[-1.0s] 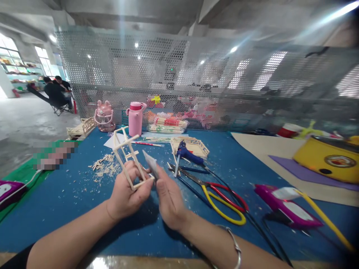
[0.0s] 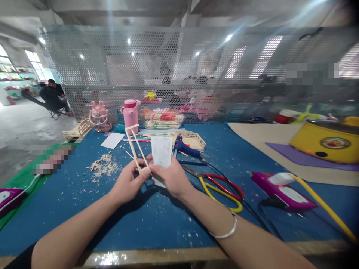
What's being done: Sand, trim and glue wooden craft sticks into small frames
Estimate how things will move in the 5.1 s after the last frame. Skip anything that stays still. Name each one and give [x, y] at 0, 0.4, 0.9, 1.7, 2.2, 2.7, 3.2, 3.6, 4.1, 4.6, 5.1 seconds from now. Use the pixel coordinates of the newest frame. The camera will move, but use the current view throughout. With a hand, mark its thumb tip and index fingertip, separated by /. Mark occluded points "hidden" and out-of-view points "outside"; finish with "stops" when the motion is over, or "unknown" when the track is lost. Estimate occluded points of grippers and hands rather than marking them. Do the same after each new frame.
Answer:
wooden stick frame: [137, 149] [128, 140] [122, 138] [131, 146] [150, 152] [140, 147] [149, 151] [138, 146] [148, 150] [147, 151] [141, 148]
grey-white sandpaper piece: [162, 157] [162, 155] [148, 160] [150, 157] [165, 156] [160, 157] [162, 156] [155, 161] [159, 157] stops
left hand: [150, 169]/[153, 165] [142, 162]/[144, 156] [139, 163]/[142, 162] [149, 172]/[150, 172] [163, 187]/[164, 184] [156, 178]/[158, 177] [158, 180]/[159, 180] [154, 174]/[153, 176] [157, 178]/[157, 180] [157, 179]/[159, 179] [154, 173]/[155, 175]
right hand: [149, 166]/[150, 157] [163, 153]/[155, 150] [150, 171]/[144, 152] [154, 166]/[144, 150] [174, 152]/[154, 144] [169, 159]/[152, 147] [167, 160]/[154, 146] [165, 162]/[153, 147] [164, 162]/[154, 147] [160, 163]/[154, 146] [157, 164]/[145, 156]

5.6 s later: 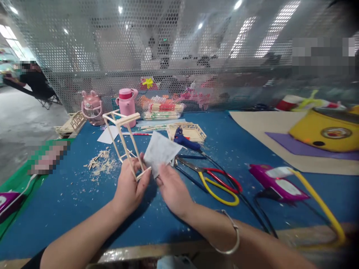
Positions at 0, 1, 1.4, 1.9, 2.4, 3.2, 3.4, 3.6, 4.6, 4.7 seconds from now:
wooden stick frame: [126, 143] [127, 145] [123, 151] [133, 169] [153, 189] [153, 189] [153, 189] [153, 189] [144, 182] [144, 181]
grey-white sandpaper piece: [160, 152] [174, 141] [156, 169] [186, 145] [180, 148] [184, 142] [181, 143] [177, 145] stops
thin wooden stick: [137, 160] [137, 160] [137, 160] [137, 160] [137, 160] [134, 149] stops
left hand: [147, 169]/[146, 171] [127, 155]/[128, 151] [116, 152]/[119, 151] [102, 155]/[120, 155] [131, 159]/[128, 165] [121, 151]/[119, 151] [111, 170]/[112, 165] [119, 180]/[115, 178] [150, 199]/[148, 189] [142, 200]/[143, 206]
right hand: [160, 160]/[143, 155] [179, 138]/[169, 140] [153, 167]/[155, 172] [183, 139]/[176, 140] [179, 141]/[172, 141] [184, 136]/[176, 133] [182, 136]/[174, 133] [178, 138]/[169, 137] [181, 141]/[177, 147] [181, 141]/[178, 147]

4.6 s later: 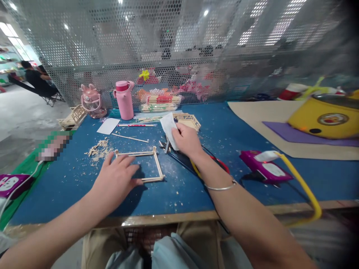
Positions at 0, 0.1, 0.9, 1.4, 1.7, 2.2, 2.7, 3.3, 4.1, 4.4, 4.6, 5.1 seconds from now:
wooden stick frame: [139, 165] [138, 165] [136, 169] [140, 160] [141, 160] [140, 160] [140, 160] [140, 162] [123, 125] [122, 126] [126, 129] [132, 127]
grey-white sandpaper piece: [170, 130] [170, 130] [173, 128] [171, 129] [172, 128] [169, 130] [168, 129] [166, 132] [142, 133] [139, 137] [143, 143] [144, 144]
left hand: [143, 178]/[141, 171] [136, 180]/[137, 184] [124, 143]/[122, 142] [123, 176]/[123, 174] [155, 165]/[143, 143] [160, 163]/[145, 143] unknown
right hand: [173, 128]/[170, 134] [173, 128]/[170, 134] [176, 127]/[176, 133] [174, 127]/[173, 131] [176, 126]/[174, 130] [173, 127]/[170, 132] [172, 127]/[169, 131] [169, 130]/[170, 136] [150, 149]/[141, 136] [146, 149]/[139, 135] [146, 146]/[140, 136] [146, 144]/[136, 140]

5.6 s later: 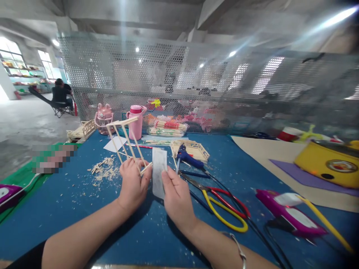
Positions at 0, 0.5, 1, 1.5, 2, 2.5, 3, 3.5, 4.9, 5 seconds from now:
wooden stick frame: [128, 146] [139, 150] [123, 141] [132, 144] [132, 143] [140, 147] [135, 146] [132, 143] [141, 148] [135, 145]
left hand: [148, 165]/[148, 168] [154, 173]/[155, 177] [145, 163]/[146, 166] [149, 167]/[150, 171] [151, 169]/[151, 172] [153, 170]/[153, 173] [151, 168]/[151, 171] [150, 167]/[150, 171] [154, 169]/[153, 175] [152, 167]/[151, 175]

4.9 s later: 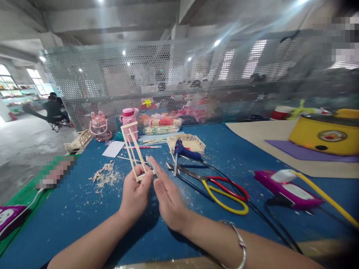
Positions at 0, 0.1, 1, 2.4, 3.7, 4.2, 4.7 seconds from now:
wooden stick frame: [135, 151] [128, 149] [130, 149] [134, 153] [150, 158] [145, 158] [161, 155]
grey-white sandpaper piece: [151, 166] [150, 172] hidden hidden [163, 162] [172, 163] [180, 159]
left hand: [150, 168]/[150, 175] [147, 167]/[148, 175] [145, 168]/[147, 173] [149, 172]/[149, 177] [148, 172]/[150, 179] [128, 163]/[127, 175] [133, 159]/[139, 158]
right hand: [154, 179]/[149, 157] [151, 181]/[147, 158] [150, 185]/[145, 160] [151, 183]/[149, 158] [148, 185]/[155, 147] [159, 157]/[164, 151] [171, 161]/[172, 151]

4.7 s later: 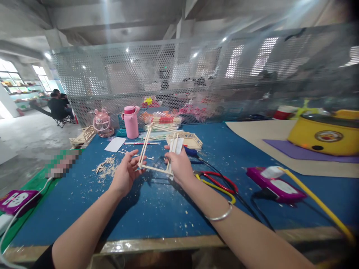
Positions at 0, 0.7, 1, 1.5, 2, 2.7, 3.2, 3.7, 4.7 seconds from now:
wooden stick frame: [159, 149] [159, 150] [147, 174] [137, 144] [131, 151] [130, 153] [126, 152] [129, 155] [122, 151]
grey-white sandpaper piece: [176, 153] [175, 152] [155, 161] [160, 152] [152, 167] [152, 162] [154, 165] [155, 165] [153, 169]
left hand: [133, 151]/[139, 152] [143, 158]/[141, 152] [131, 149]/[132, 145] [144, 155]/[145, 150] [137, 159]/[137, 152] [149, 168]/[152, 167] [145, 164]/[148, 165] [146, 166]/[148, 170] [145, 165]/[146, 170]
right hand: [167, 154]/[169, 146] [167, 156]/[167, 147] [155, 169]/[149, 163] [163, 151]/[155, 149] [156, 163]/[146, 155] [154, 164]/[144, 151] [158, 162]/[142, 160] [158, 162]/[142, 172] [158, 161]/[141, 167]

